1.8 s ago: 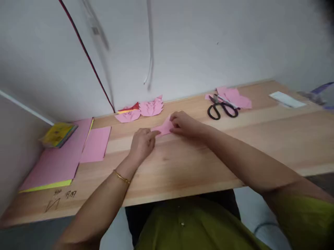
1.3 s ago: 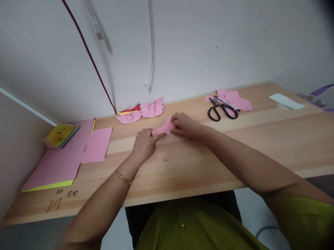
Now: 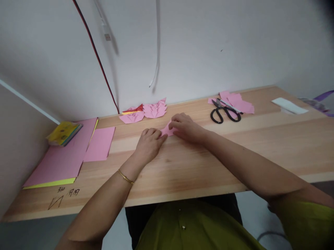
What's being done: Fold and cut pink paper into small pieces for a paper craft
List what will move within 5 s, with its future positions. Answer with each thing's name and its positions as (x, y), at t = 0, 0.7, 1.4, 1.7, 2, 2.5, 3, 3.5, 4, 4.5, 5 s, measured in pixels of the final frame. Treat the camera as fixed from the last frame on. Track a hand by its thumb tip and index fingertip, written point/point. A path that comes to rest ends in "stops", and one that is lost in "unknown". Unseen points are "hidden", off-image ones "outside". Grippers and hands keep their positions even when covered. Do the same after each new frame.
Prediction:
folded pink paper: (167, 130) (169, 129) (170, 136) (173, 139) (170, 135) (166, 134) stops
right hand: (175, 131)/(170, 130) (182, 133)/(178, 138) (184, 125)/(177, 125) (180, 133)/(172, 133) (179, 132)/(173, 133) (176, 132)/(169, 129) (174, 131)/(165, 126) (174, 135)/(165, 126) (174, 136)/(166, 127) (174, 136)/(167, 131) (173, 137)/(166, 131)

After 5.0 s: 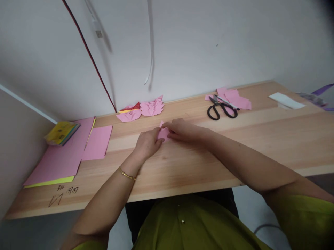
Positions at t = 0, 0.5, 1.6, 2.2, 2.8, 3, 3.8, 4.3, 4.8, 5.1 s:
left hand: (162, 139)/(162, 128) (161, 141)/(163, 130) (160, 144)/(168, 140) (158, 150)/(164, 144) (149, 156)/(156, 150) (146, 157)/(154, 151) (159, 135)/(163, 132) (161, 136)/(162, 128) (151, 127)/(152, 128) (146, 123)/(149, 131)
right hand: (170, 135)/(162, 129) (170, 135)/(162, 128) (169, 134)/(163, 131) (165, 139)/(163, 128) (171, 136)/(164, 130) (172, 134)/(165, 130) (171, 140)/(169, 138) (169, 128)/(168, 131) (168, 127)/(171, 130) (168, 126)/(172, 130)

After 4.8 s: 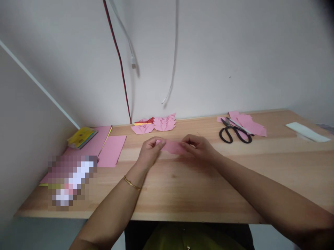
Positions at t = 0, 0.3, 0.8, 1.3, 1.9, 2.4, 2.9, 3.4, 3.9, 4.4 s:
folded pink paper: (174, 147) (174, 151) (174, 151) (175, 153) (175, 156) (179, 160) (175, 156) (181, 165) (174, 155) (171, 154)
left hand: (165, 142)/(165, 143) (161, 138)/(162, 146) (160, 137)/(163, 145) (162, 140)/(161, 146) (171, 147)/(169, 150) (169, 145)/(166, 153) (165, 141)/(164, 150) (173, 148)/(169, 156) (165, 142)/(163, 150) (161, 138)/(159, 147)
right hand: (182, 144)/(183, 148) (181, 144)/(184, 148) (181, 143)/(186, 148) (180, 146)/(182, 149) (179, 149)/(181, 151) (178, 150)/(184, 156) (181, 149)/(187, 154) (177, 153)/(181, 158) (181, 149)/(188, 154) (180, 148)/(188, 154)

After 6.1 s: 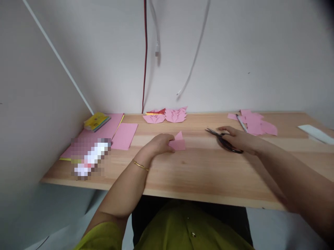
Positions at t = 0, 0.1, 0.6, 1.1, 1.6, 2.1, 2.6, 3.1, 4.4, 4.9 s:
black-handled scissors: (223, 140) (224, 141) (205, 130) (204, 135) (191, 146) (189, 143) (199, 135) (193, 143) (191, 147) (190, 149)
left hand: (174, 151)/(172, 147) (174, 151)/(172, 147) (175, 143)/(171, 146) (176, 143)/(172, 145) (186, 137)/(186, 133) (185, 134)/(181, 126) (180, 144)/(179, 142) (177, 143)/(180, 141) (175, 149)/(181, 150) (175, 150)/(180, 150)
right hand: (220, 133)/(217, 130) (217, 136)/(219, 134) (206, 133)/(202, 131) (204, 138)/(199, 133) (192, 152)/(193, 151) (194, 150)/(188, 148) (204, 139)/(199, 135) (198, 147)/(193, 146) (196, 151)/(191, 151) (195, 158)/(190, 154)

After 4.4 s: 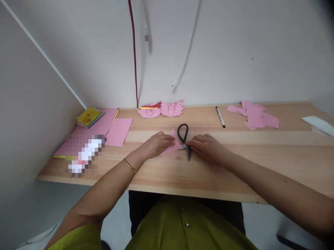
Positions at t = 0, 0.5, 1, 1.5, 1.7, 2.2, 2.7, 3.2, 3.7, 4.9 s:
folded pink paper: (173, 144) (173, 144) (173, 144) (172, 144) (173, 144) (170, 146) (168, 147) stops
black-handled scissors: (186, 142) (185, 145) (185, 145) (183, 146) (185, 148) (180, 147) (181, 149) (178, 149) (179, 150) (172, 154)
left hand: (170, 145)/(177, 146) (171, 146)/(175, 145) (171, 145)/(175, 146) (171, 146)/(175, 146) (171, 146)/(175, 146) (171, 145)/(175, 145) (166, 148)/(172, 143) (165, 151)/(169, 149) stops
right hand: (192, 147)/(187, 146) (191, 153)/(185, 149) (189, 154)/(185, 150) (187, 155)/(183, 152) (188, 156)/(184, 152) (184, 157)/(179, 152) (185, 157)/(181, 153) (183, 157)/(178, 153) (183, 158)/(177, 156) (176, 165)/(172, 163)

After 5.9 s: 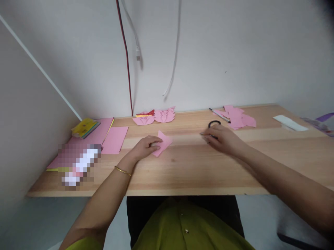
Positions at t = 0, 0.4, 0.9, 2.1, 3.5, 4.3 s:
folded pink paper: (162, 143) (160, 146) (160, 145) (161, 144) (159, 144) (166, 132)
black-handled scissors: (215, 132) (217, 137) (217, 137) (217, 137) (223, 127) (235, 128)
left hand: (160, 147)/(163, 141) (157, 141)/(161, 136) (156, 142)/(162, 135) (156, 141)/(161, 137) (156, 140)/(153, 138) (168, 131)/(163, 123)
right hand: (207, 137)/(203, 136) (166, 141)/(162, 137) (165, 142)/(160, 139) (168, 141)/(167, 139) (230, 134)/(228, 135) (173, 132)/(172, 126)

